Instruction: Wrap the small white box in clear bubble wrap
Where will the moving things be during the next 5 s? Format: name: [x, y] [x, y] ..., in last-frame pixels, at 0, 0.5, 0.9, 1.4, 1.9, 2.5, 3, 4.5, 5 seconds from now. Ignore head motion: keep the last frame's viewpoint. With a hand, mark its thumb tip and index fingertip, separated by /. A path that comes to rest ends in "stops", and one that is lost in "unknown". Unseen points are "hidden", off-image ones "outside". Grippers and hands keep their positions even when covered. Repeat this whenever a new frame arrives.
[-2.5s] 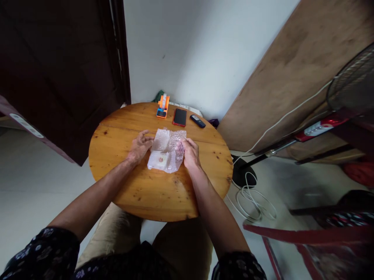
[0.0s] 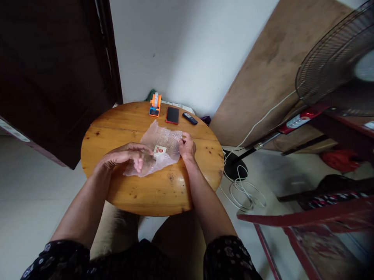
small white box with red logo: [160, 151] [160, 151] [160, 151] [163, 148] [170, 146] [177, 143] [194, 147] [196, 146] [190, 146]
left hand: [145, 157]/[152, 156] [158, 161]/[156, 137] [163, 170]/[160, 137] [162, 171]/[162, 139] [165, 169]/[162, 141] [165, 176]/[165, 146] [162, 179]/[162, 154] [159, 168]/[159, 153] [175, 171]/[174, 156]
right hand: [180, 140]/[181, 134] [179, 140]/[180, 133] [180, 135]/[180, 128] [163, 154]/[161, 141] [156, 148]/[155, 140] [177, 147]/[178, 141] [189, 146]/[191, 138] [177, 149]/[173, 148] [187, 145]/[189, 136]

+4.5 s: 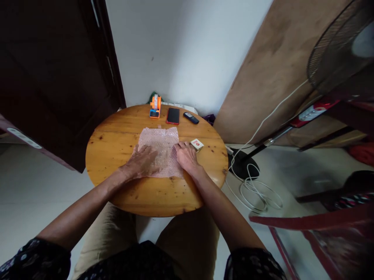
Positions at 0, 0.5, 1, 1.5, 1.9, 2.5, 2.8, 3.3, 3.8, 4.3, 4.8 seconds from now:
small white box with red logo: [197, 145] [191, 146] [177, 141] [167, 142] [165, 145] [162, 149] [162, 149] [162, 149] [162, 147] [163, 147] [165, 143]
clear bubble wrap sheet: [160, 152] [159, 151] [159, 151] [159, 151] [159, 151] [159, 151] [159, 151] [159, 151] [161, 150] [162, 150] [165, 141]
left hand: [160, 169]/[160, 154] [176, 171]/[175, 156] [176, 172]/[176, 157] [166, 162]/[168, 157] [149, 152]/[150, 152] [150, 151]/[149, 152] [149, 152]/[149, 153] [148, 174]/[153, 158] [148, 174]/[156, 165] [148, 172]/[154, 170] [152, 142]/[154, 143]
right hand: [178, 149]/[174, 148] [188, 144]/[190, 136] [174, 147]/[175, 133] [165, 147]/[165, 137] [165, 151]/[163, 141] [164, 155]/[161, 145] [163, 155]/[161, 145] [165, 156]/[161, 142] [163, 154]/[161, 145] [163, 154]/[161, 142] [173, 145]/[169, 138]

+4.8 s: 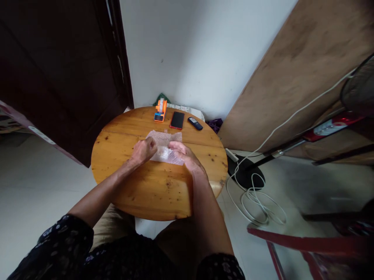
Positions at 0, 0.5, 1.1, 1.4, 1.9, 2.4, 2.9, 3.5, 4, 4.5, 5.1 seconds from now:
clear bubble wrap sheet: [165, 148] [165, 146] [164, 147] [164, 144] [162, 145] [162, 145] [166, 144] [169, 140] [171, 148] [170, 147] [164, 142]
left hand: [154, 147]/[155, 147] [163, 151]/[159, 149] [160, 147]/[158, 149] [161, 146]/[158, 148] [148, 148]/[147, 144] [148, 150]/[143, 154] [156, 147]/[153, 148] [163, 153]/[166, 153] [163, 154]/[168, 152] stops
right hand: [173, 152]/[170, 144] [170, 150]/[171, 152] [173, 149]/[175, 149] [163, 154]/[162, 152] [157, 157]/[156, 150] [156, 157]/[156, 150] [156, 157]/[157, 151] [169, 152]/[166, 141] [180, 151]/[188, 147] [178, 154]/[179, 152] [169, 147]/[170, 149]

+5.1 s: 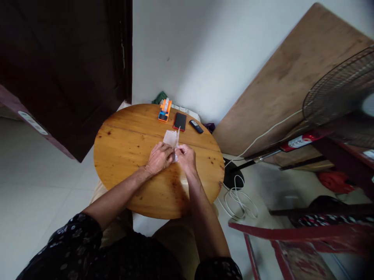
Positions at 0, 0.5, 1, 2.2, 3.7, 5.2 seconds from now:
clear bubble wrap sheet: [171, 143] [170, 144] [171, 146] [172, 144] [172, 154] [168, 154]
left hand: [171, 154]/[174, 154] [168, 153]/[169, 142] [168, 155]/[171, 149] [168, 155]/[174, 148] [173, 156]/[171, 143] [166, 150]/[166, 145]
right hand: [175, 148]/[174, 150] [171, 156]/[167, 152] [178, 150]/[174, 147] [172, 144]/[173, 142] [174, 146]/[172, 148] [171, 146]/[168, 147]

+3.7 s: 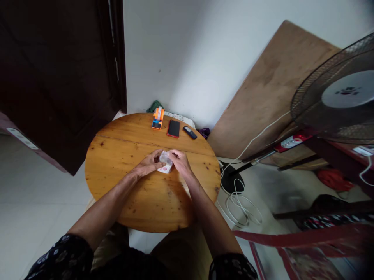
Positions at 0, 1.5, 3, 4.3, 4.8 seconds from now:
left hand: [167, 164]/[164, 150] [159, 157]/[160, 152] [152, 151]/[153, 147] [152, 157]/[155, 149] [163, 160]/[157, 147]
right hand: [167, 154]/[165, 155] [164, 153]/[162, 154] [167, 165]/[169, 146] [162, 158]/[161, 153] [167, 152]/[164, 153]

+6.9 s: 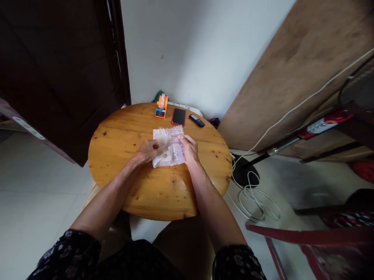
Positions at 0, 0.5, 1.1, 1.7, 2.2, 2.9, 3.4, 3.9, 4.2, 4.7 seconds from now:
small white box with red logo: [165, 156] [165, 156] [165, 156] [166, 152] [197, 143] [199, 144] [192, 144] [191, 135] [167, 148] [167, 148]
clear bubble wrap sheet: [169, 147] [167, 143] [165, 153] [165, 156] [163, 152] stops
left hand: [164, 150]/[159, 152] [146, 141]/[146, 142] [154, 135]/[155, 141] [162, 160]/[167, 140] [165, 165]/[165, 141] [156, 166]/[156, 141] [151, 158]/[155, 140] [153, 155]/[158, 141] stops
right hand: [179, 135]/[177, 138] [186, 137]/[187, 135] [172, 153]/[169, 161] [167, 160]/[163, 148] [196, 146]/[202, 135] [170, 157]/[168, 145] [186, 142]/[185, 133] [189, 139]/[192, 128] [170, 155]/[163, 141] [171, 154]/[165, 141]

